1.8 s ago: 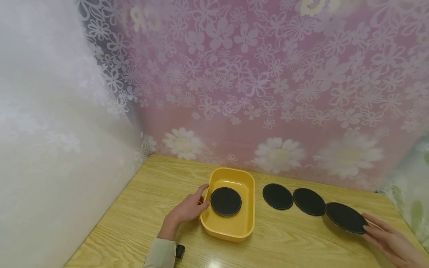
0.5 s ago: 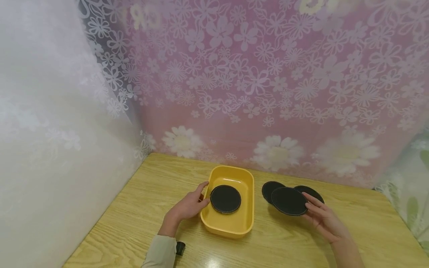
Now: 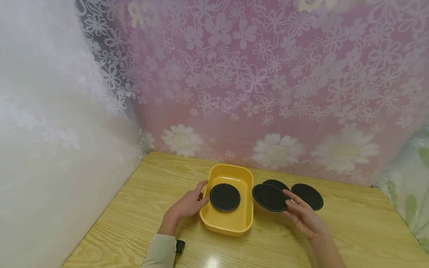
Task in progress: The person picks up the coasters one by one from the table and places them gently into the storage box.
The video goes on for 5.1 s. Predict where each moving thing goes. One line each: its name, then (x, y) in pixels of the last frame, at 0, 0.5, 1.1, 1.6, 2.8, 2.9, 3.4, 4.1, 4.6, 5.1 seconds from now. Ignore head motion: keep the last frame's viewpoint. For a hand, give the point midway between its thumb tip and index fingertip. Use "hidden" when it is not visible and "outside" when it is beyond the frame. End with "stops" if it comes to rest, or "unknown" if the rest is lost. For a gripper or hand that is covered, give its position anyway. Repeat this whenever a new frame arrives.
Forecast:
round black coaster: (270, 198) (250, 197) (233, 196) (230, 193) (225, 195) stops
right hand: (290, 196) (270, 194) (248, 195) (240, 197) (240, 199) (240, 199) (240, 199) (248, 194) (273, 191) (301, 189)

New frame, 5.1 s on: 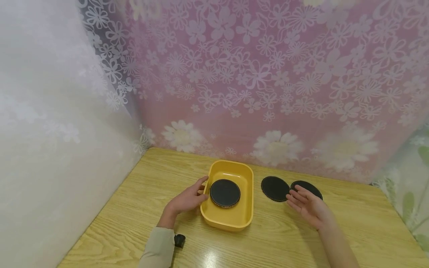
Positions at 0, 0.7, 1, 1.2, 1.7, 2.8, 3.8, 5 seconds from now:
round black coaster: (306, 194) (306, 194) (306, 194) (306, 194) (306, 193) (311, 196) (316, 199) (293, 192)
right hand: (302, 187) (321, 183) (321, 184) (319, 187) (314, 190) (319, 192) (332, 201) (311, 194)

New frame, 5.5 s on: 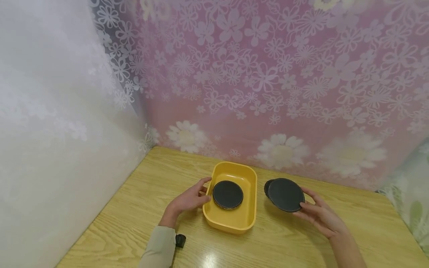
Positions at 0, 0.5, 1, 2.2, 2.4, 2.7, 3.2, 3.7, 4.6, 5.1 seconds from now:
round black coaster: (286, 195) (273, 190) (258, 188) (232, 188) (232, 188) (229, 190) stops
right hand: (305, 195) (291, 189) (276, 188) (250, 184) (247, 184) (244, 185) (244, 188) (246, 194) (245, 191) (256, 189)

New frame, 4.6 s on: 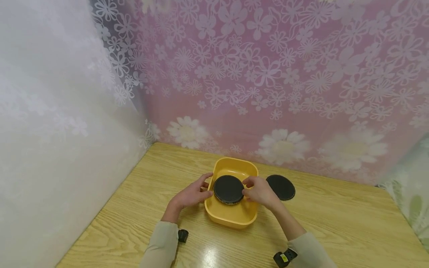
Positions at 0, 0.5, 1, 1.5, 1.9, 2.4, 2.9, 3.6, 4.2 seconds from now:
right hand: (247, 187) (258, 185) (278, 183) (294, 182) (295, 186) (292, 187) (291, 190) (294, 188) (300, 191)

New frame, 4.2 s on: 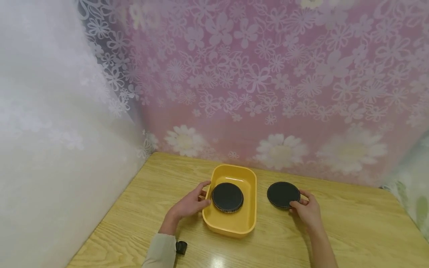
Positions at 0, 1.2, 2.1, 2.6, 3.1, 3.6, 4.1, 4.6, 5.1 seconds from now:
round black coaster: (284, 194) (277, 185) (254, 190) (237, 194) (230, 194) stops
right hand: (299, 196) (293, 187) (268, 192) (253, 193) (243, 190) stops

